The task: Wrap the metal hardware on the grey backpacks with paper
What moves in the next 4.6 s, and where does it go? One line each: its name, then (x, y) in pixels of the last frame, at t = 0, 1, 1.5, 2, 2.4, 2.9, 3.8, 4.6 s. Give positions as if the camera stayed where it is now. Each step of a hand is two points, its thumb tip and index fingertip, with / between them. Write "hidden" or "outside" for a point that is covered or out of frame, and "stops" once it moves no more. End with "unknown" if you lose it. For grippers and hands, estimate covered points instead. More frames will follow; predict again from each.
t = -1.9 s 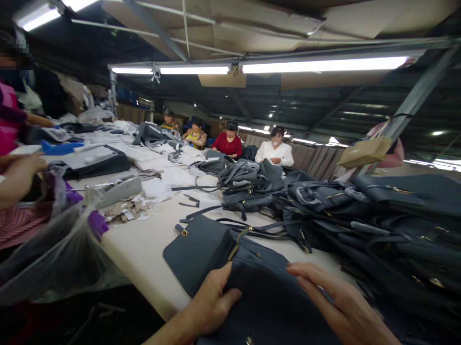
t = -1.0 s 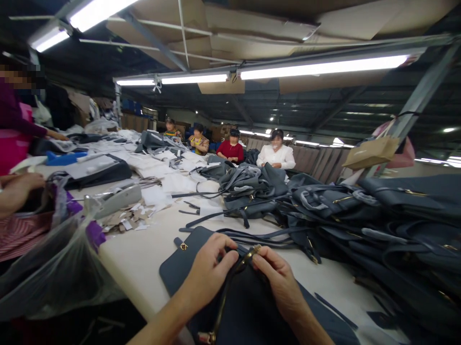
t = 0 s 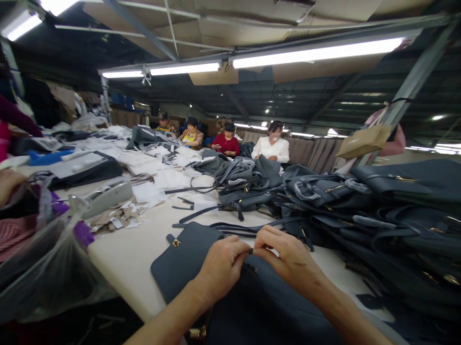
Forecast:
grey backpack with gold clasp: (249, 302) (256, 316) (254, 315) (254, 318) (253, 315) (228, 296) (215, 278) (207, 301)
left hand: (245, 252)/(253, 262) (251, 259)/(252, 271) (253, 264)/(253, 276) (251, 261)/(253, 270) (250, 262)/(252, 271) (178, 240)/(176, 240) (211, 213)/(222, 221) (212, 299)/(213, 295)
right hand: (257, 245)/(258, 256) (324, 266)/(316, 272) (266, 255)/(265, 268) (277, 252)/(278, 265) (296, 251)/(289, 250) (246, 258)/(245, 267) (262, 223)/(262, 226) (229, 268)/(230, 271)

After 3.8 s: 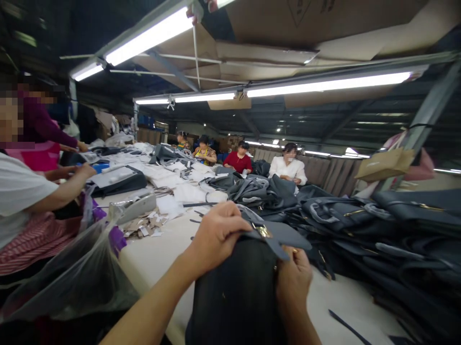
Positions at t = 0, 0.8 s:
grey backpack with gold clasp: (241, 283) (235, 303)
left hand: (240, 224)/(249, 232) (241, 298)/(240, 297)
right hand: (281, 239)/(281, 242) (253, 275)/(253, 280)

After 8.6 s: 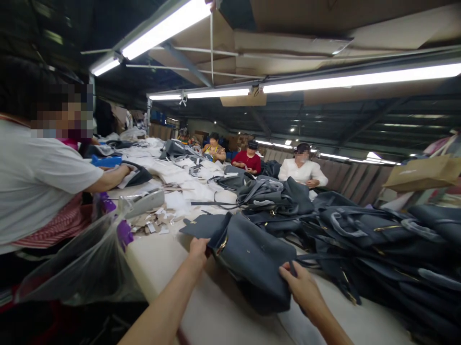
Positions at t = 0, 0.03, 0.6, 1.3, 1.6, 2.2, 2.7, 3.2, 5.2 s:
grey backpack with gold clasp: (249, 261) (248, 260) (241, 262) (242, 272) (246, 276) (242, 277) (241, 276) (244, 269) (239, 265)
grey leather hang tag with strap: (295, 283) (295, 299) (296, 319) (318, 317) (299, 251) (270, 247) (246, 244) (272, 276) (229, 263)
left hand: (215, 235)/(213, 229) (216, 233)/(213, 224) (214, 239)/(226, 232) (213, 246)/(231, 228) (239, 256)/(245, 226) (236, 246)/(231, 259) (232, 235)/(234, 231) (223, 226)/(226, 224) (230, 272)/(226, 249)
right hand: (280, 267)/(285, 272) (276, 269)/(281, 274) (277, 280)/(276, 285) (312, 243)/(296, 243) (315, 238)/(295, 231) (271, 253)/(256, 230) (256, 246)/(258, 265) (248, 236)/(254, 246) (231, 238)/(228, 247)

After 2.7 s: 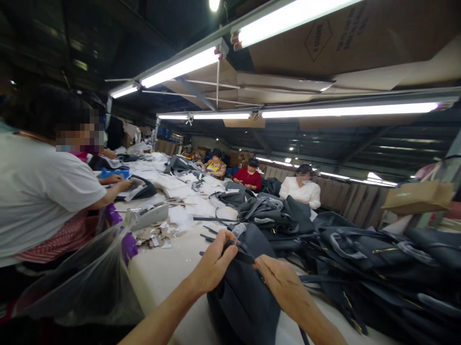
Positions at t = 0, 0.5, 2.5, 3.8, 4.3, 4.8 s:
grey backpack with gold clasp: (243, 287) (247, 281) (241, 280) (226, 265) (232, 259) (231, 259)
grey leather hang tag with strap: (249, 257) (272, 289) (232, 278) (233, 258) (239, 266) (233, 266)
left hand: (236, 248)/(237, 244) (228, 239)/(230, 238) (233, 287)/(229, 264) (236, 273)/(226, 269) (230, 280)/(234, 277) (238, 283)/(229, 274)
right hand: (257, 260)/(260, 279) (250, 250)/(256, 260) (235, 252)/(231, 261) (233, 273)/(235, 251) (235, 270)/(238, 264) (234, 280)/(237, 273)

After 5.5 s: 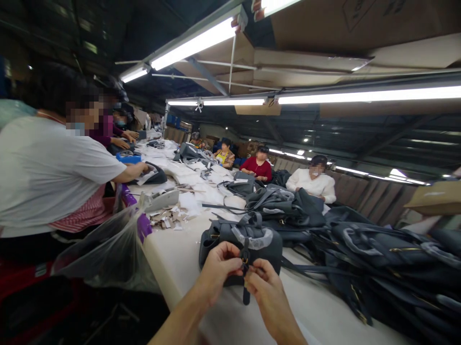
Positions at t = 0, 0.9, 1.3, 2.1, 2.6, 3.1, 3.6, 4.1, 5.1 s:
grey backpack with gold clasp: (241, 249) (241, 255) (253, 272) (248, 258) (255, 267) (251, 265) (239, 263) (235, 262) (235, 262)
grey leather hang tag with strap: (246, 255) (257, 256) (263, 257) (267, 275) (250, 279) (242, 281) (266, 295) (264, 300) (248, 283)
white tissue paper sheet: (291, 332) (291, 332) (291, 332) (291, 332) (291, 332) outside (296, 320) (258, 310) (262, 289)
left hand: (245, 263)/(238, 254) (255, 240)/(256, 250) (256, 248)/(257, 238) (264, 256)/(265, 255) (261, 247)/(261, 255) (263, 260)/(258, 263) (270, 261)/(263, 256) (270, 261)/(259, 257) (269, 256)/(256, 255)
right hand: (246, 269)/(253, 265) (260, 273)/(260, 271) (272, 271)/(280, 271) (276, 302)/(285, 299) (248, 317)/(251, 316) (310, 343)/(312, 333) (297, 298)/(291, 292) (273, 270)/(260, 278) (272, 271)/(274, 262)

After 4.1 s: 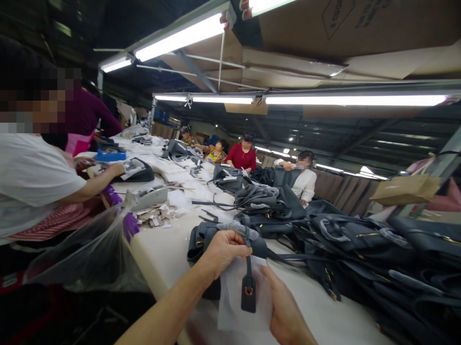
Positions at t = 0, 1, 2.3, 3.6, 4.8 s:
grey leather hang tag with strap: (249, 287) (235, 274) (243, 299) (238, 313) (265, 313)
white tissue paper sheet: (243, 297) (247, 278) (247, 280) (243, 308) (275, 302)
left hand: (254, 252)/(245, 250) (254, 247)/(243, 248) (246, 274)/(244, 290) (218, 282)/(234, 314) (258, 286)/(251, 300)
right hand: (258, 260)/(246, 269) (257, 262)/(258, 253) (255, 263)/(256, 254) (239, 271)/(240, 277) unknown

